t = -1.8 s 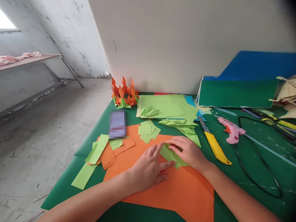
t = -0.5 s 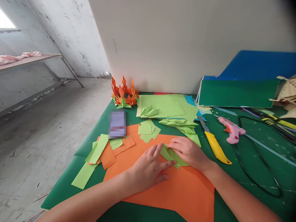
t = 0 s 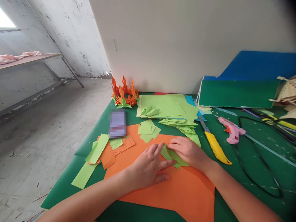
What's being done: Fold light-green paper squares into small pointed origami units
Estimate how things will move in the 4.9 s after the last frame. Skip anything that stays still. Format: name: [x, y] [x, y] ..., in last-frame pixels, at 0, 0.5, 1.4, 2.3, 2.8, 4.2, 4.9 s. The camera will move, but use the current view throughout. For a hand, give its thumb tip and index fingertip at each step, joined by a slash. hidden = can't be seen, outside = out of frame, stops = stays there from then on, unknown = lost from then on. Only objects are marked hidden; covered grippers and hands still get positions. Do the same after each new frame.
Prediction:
folded light-green origami unit: [169, 155] [169, 155] [165, 149] [166, 144] [166, 144] [165, 143] [165, 142]
left hand: [170, 178]/[175, 161] [170, 180]/[170, 156] [164, 158]/[162, 153] [154, 153]/[164, 151] [158, 154]/[165, 154] [157, 154]/[164, 156] [157, 154]/[162, 157]
right hand: [172, 147]/[167, 150] [174, 146]/[168, 148] [170, 155]/[167, 153] [173, 150]/[167, 151] [174, 150]/[166, 151] [169, 147]/[172, 152] [169, 147]/[172, 151]

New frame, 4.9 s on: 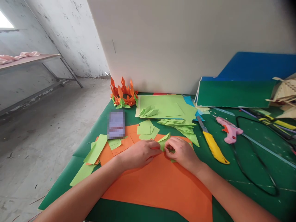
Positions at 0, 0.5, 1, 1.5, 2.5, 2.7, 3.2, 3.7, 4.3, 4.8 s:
folded light-green origami unit: [164, 142] [164, 142] [164, 143] [166, 148] [166, 153] stops
left hand: [156, 155]/[161, 157] [157, 154]/[162, 157] [155, 155]/[160, 157] [160, 156]/[160, 156] [160, 162]/[163, 159] [159, 162]/[164, 159] [159, 161]/[162, 160] [159, 159]/[163, 158] stops
right hand: [168, 147]/[170, 151] [168, 152]/[167, 155] [172, 149]/[171, 152] [172, 143]/[166, 141] [167, 147]/[166, 147] [167, 146]/[167, 149] [169, 147]/[167, 151] [169, 149]/[164, 152] stops

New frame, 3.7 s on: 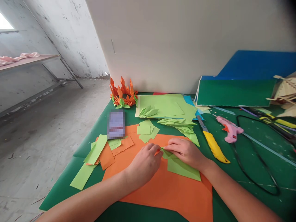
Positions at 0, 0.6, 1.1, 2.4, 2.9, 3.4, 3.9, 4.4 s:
left hand: [159, 159]/[163, 158] [159, 158]/[163, 158] [158, 158]/[162, 159] [157, 158]/[160, 158] [154, 161]/[159, 157] [153, 160]/[158, 157] [151, 162]/[153, 163] [159, 155]/[154, 160]
right hand: [169, 149]/[164, 151] [169, 149]/[164, 151] [169, 149]/[164, 151] [169, 149]/[164, 151] [170, 149]/[164, 151] [174, 148]/[169, 151] [169, 155]/[167, 150] [165, 160]/[166, 157]

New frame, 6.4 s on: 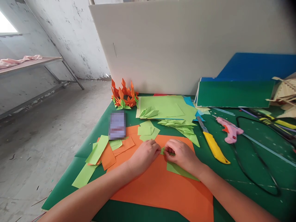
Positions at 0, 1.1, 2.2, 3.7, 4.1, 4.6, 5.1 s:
folded light-green origami unit: [163, 151] [165, 151] [164, 151] [166, 154] [166, 156] stops
left hand: [157, 150]/[159, 154] [151, 160]/[156, 162] [153, 151]/[157, 154] [163, 147]/[161, 150] [163, 148]/[159, 151] stops
right hand: [168, 151]/[171, 154] [170, 153]/[170, 152] [170, 154]/[163, 149] [166, 153]/[163, 146] [168, 154]/[161, 149] stops

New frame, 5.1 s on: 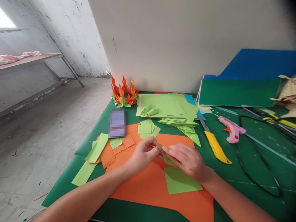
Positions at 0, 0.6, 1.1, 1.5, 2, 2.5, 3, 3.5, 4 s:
right hand: [169, 155]/[162, 149] [170, 156]/[161, 152] [166, 151]/[164, 151] [165, 150]/[168, 156] [166, 149]/[168, 154] [166, 149]/[167, 153] [167, 149]/[166, 152] [169, 151]/[163, 151] [171, 152]/[161, 148]

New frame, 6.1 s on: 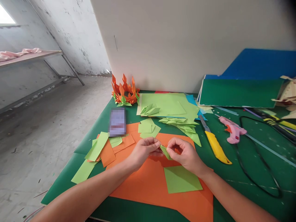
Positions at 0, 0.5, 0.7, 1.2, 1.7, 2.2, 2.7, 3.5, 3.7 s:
left hand: [163, 142]/[160, 147] [162, 149]/[158, 151] [156, 153]/[156, 154] [159, 153]/[164, 157] [159, 154]/[163, 157] [160, 154]/[161, 160] [158, 152]/[158, 157] stops
right hand: [168, 149]/[170, 152] [166, 149]/[168, 152] [167, 148]/[164, 150] [168, 149]/[166, 150] [166, 158]/[166, 158] [167, 153]/[168, 158] [168, 151]/[168, 154] stops

